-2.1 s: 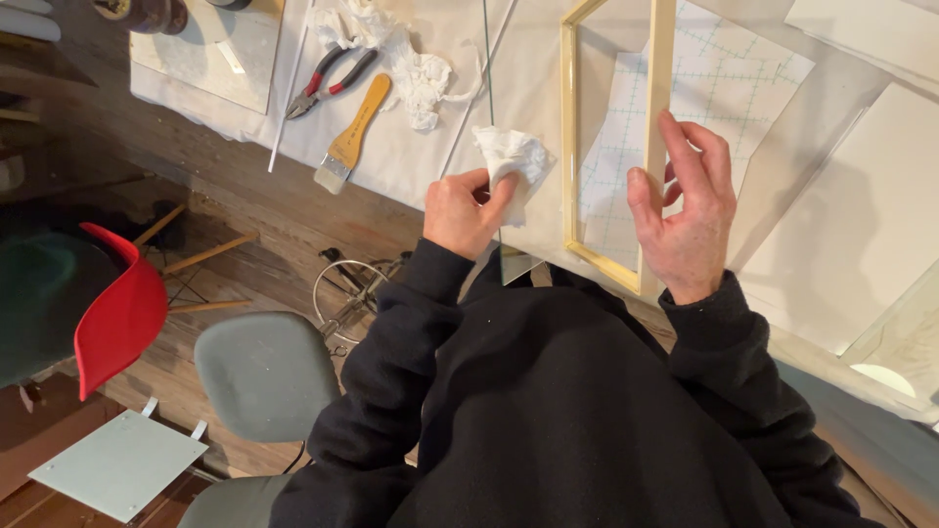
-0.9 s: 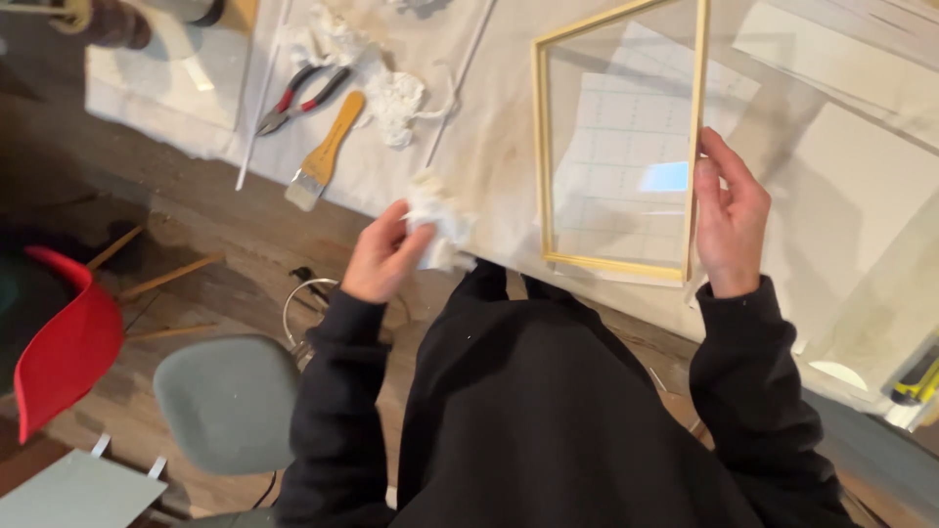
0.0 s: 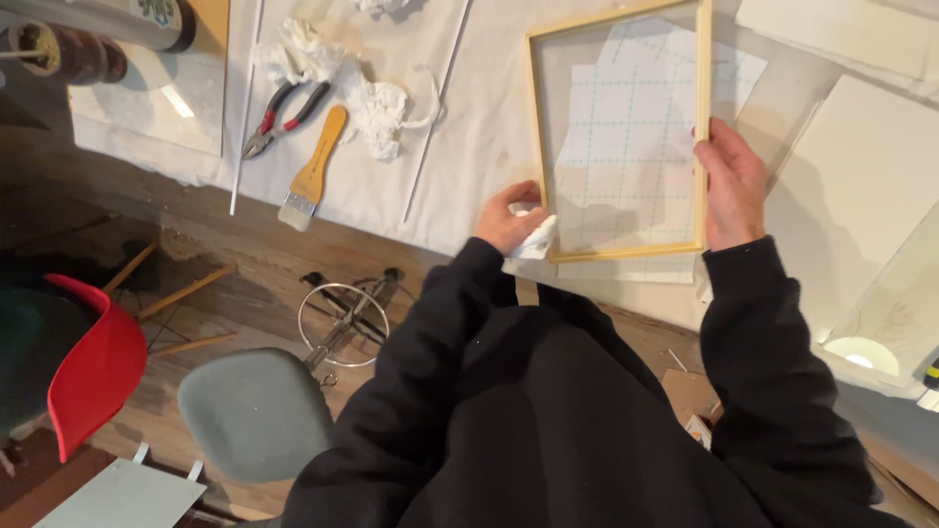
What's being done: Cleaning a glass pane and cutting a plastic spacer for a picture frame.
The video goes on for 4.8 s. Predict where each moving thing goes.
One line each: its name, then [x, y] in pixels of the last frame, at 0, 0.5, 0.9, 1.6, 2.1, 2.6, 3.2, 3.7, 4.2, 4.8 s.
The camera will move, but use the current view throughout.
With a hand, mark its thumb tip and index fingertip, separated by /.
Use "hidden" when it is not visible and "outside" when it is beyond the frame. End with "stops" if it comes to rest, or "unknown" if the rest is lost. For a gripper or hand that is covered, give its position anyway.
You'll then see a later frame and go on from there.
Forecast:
light wooden picture frame: [621, 135] [630, 153] [593, 175] [594, 172] [586, 151] stops
clear glass pane: [621, 138] [631, 153] [593, 175] [594, 171] [586, 150] stops
crumpled white paper towel: [536, 233] [595, 274] [609, 290] [616, 282] [534, 265] [381, 7] outside outside outside hidden
thin white plastic spacer strip: [437, 106] [437, 106] [437, 106] [437, 106] [437, 106] [437, 106] [437, 106] [444, 92] [443, 88] [389, 254]
left hand: [539, 213]/[533, 187] [594, 247]/[572, 219] [605, 263]/[588, 246] [612, 258]/[593, 242] [508, 236]/[533, 234] [408, 45]/outside [420, 66]/[413, 66] [411, 183]/[405, 175] [413, 179]/[406, 178] [332, 268]/[354, 254]
right hand: [704, 148]/[705, 122] [707, 140]/[716, 111] [635, 119]/[635, 99] [627, 111]/[630, 95] [590, 194]/[578, 173] [568, 270]/[558, 251] [557, 259]/[557, 239] [528, 250]/[530, 230] [511, 271]/[516, 247] [377, 257]/[348, 231]

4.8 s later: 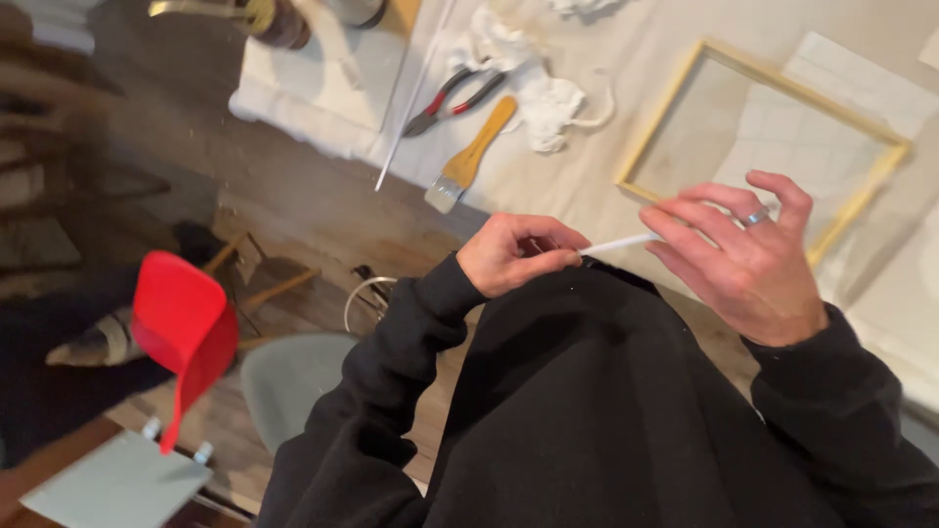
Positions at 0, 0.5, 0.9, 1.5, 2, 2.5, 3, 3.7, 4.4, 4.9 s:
thin white plastic spacer strip: [624, 242] [557, 280] [569, 281] [574, 273] [604, 256] [611, 250] [594, 249] [504, 284] [621, 358] [643, 418]
left hand: [567, 253]/[582, 240] [499, 287]/[507, 269] [523, 287]/[530, 270] [529, 271]/[533, 250] [487, 230]/[492, 215] [482, 214]/[487, 204] [490, 226]/[493, 210] [606, 319]/[617, 311] [359, 343]/[388, 333] [704, 434]/[722, 431]
right hand: [660, 242]/[650, 213] [660, 293]/[642, 259] [668, 299]/[654, 266] [659, 304]/[646, 270] [768, 309]/[776, 270] [792, 317]/[800, 287] [765, 305]/[763, 278] [651, 327]/[647, 314] [767, 414]/[754, 397] [764, 462]/[750, 450]

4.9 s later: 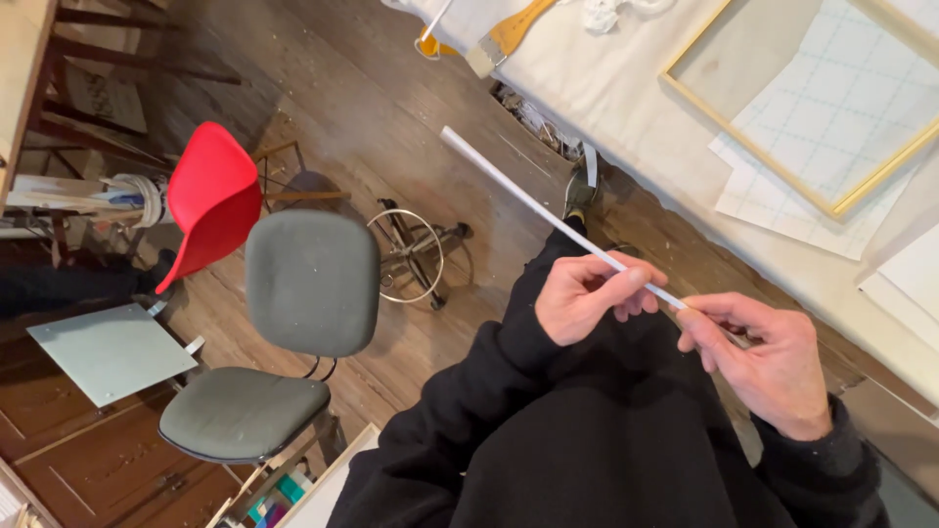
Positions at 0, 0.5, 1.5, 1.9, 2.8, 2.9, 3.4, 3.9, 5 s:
thin white plastic spacer strip: [580, 239] [599, 254] [589, 249] [633, 240] [672, 241] [673, 239] [712, 198] [727, 145] [728, 130]
left hand: [635, 271]/[655, 277] [527, 205]/[549, 210] [624, 266]/[647, 273] [514, 145]/[547, 165] [567, 149]/[594, 167] [547, 134]/[575, 155] [555, 132]/[558, 123] [630, 80]/[639, 49] [651, 73]/[662, 57]
right hand: [688, 317]/[678, 309] [727, 342]/[715, 330] [709, 342]/[695, 333] [749, 330]/[754, 314] [767, 316]/[781, 296] [773, 320]/[786, 300] [811, 305]/[823, 294] [814, 222]/[828, 212] [788, 205]/[799, 190]

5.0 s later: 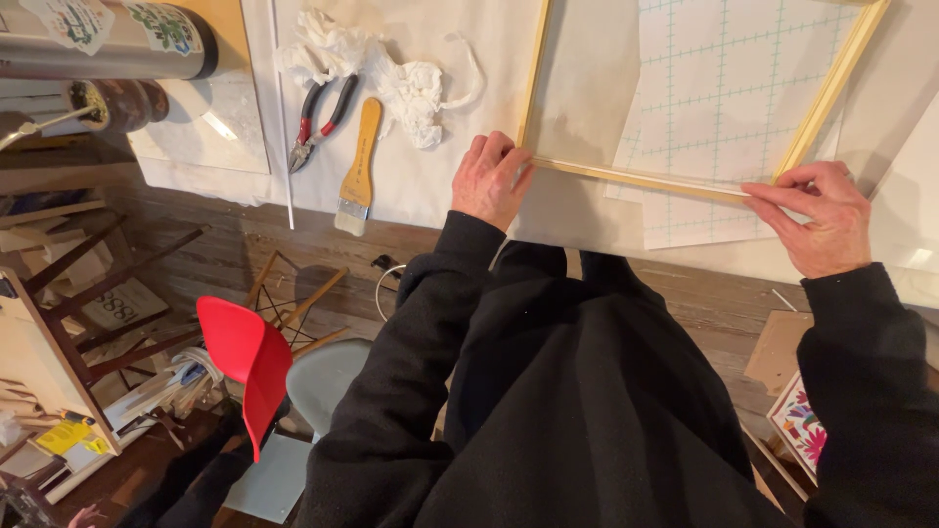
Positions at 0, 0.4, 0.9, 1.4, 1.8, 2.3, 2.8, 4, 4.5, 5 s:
thin white plastic spacer strip: [638, 175] [644, 174] [658, 176] [662, 174] [665, 172] [650, 173] [650, 189] [677, 179] [666, 176] [657, 179]
left hand: [527, 169]/[526, 155] [533, 168]/[529, 157] [532, 166]/[529, 156] [550, 165]/[549, 160] [592, 174]/[590, 166] [737, 191]/[738, 190] [742, 199]/[741, 199] [755, 194]/[755, 192] [749, 194]/[756, 193] [734, 193]/[750, 194]
right hand: [753, 203]/[754, 187] [754, 204]/[756, 186] [772, 206]/[777, 187] [774, 202]/[778, 185] [774, 199]/[779, 183] [777, 204]/[783, 186] [813, 207]/[838, 179] outside outside outside

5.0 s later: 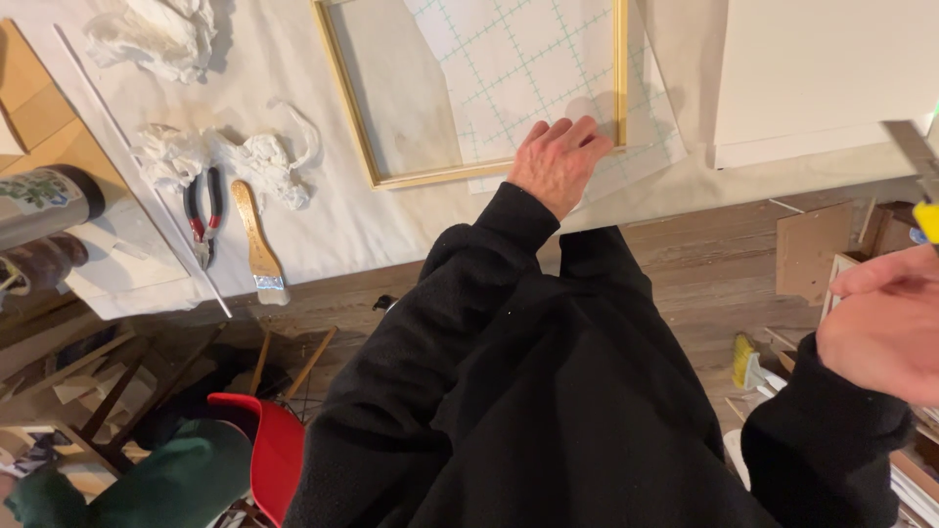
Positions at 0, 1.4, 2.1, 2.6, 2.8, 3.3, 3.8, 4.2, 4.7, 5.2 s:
thin white plastic spacer strip: [503, 167] [511, 166] [514, 164] [511, 163] [513, 163] [518, 162] [512, 234] [480, 209] [479, 203] [477, 195]
yellow and black utility knife: [924, 198] [655, 226] [660, 220] [651, 223] [651, 226] [777, 264] [756, 302] [632, 243] [610, 238] [599, 226]
left hand: [582, 156]/[595, 152] [590, 160]/[613, 148] [592, 157]/[617, 143] [593, 159]/[615, 145] [592, 158]/[615, 144] [600, 157]/[613, 151] [591, 233]/[616, 212] [550, 206]/[569, 180] [549, 202]/[569, 174] [550, 199]/[565, 170]
right hand: outside/[884, 285] [615, 225]/[637, 201] [615, 222]/[641, 195] [612, 220]/[638, 199] [613, 221]/[639, 200] [796, 333]/[778, 231] [736, 344]/[780, 304] [622, 275]/[641, 228] [611, 266]/[620, 223] [604, 261]/[616, 223]

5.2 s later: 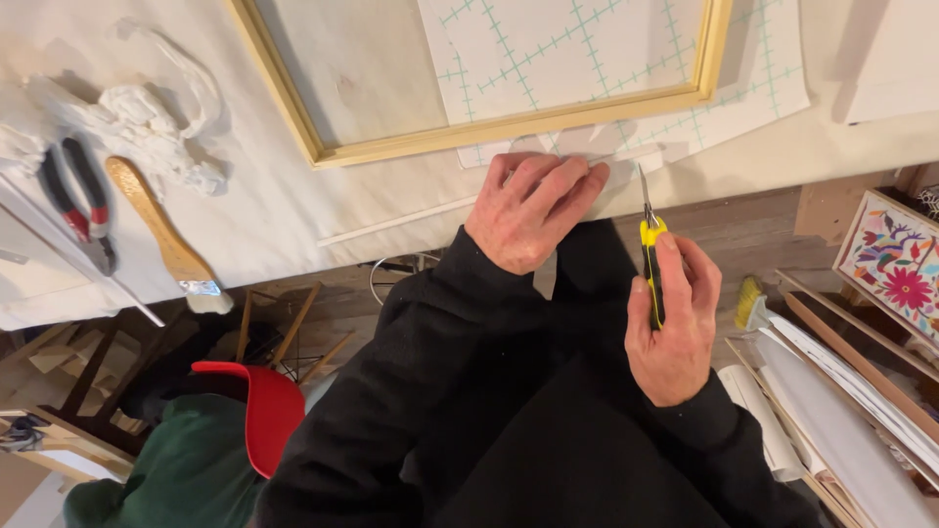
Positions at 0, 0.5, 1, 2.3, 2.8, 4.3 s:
yellow and black utility knife: [653, 257] [637, 246] [631, 246] [650, 248] [633, 244] [630, 243]
right hand: [641, 278]/[665, 234] [625, 271]/[648, 226] [621, 269]/[645, 224] [634, 274]/[669, 231] [624, 271]/[648, 222] [626, 268]/[644, 219]

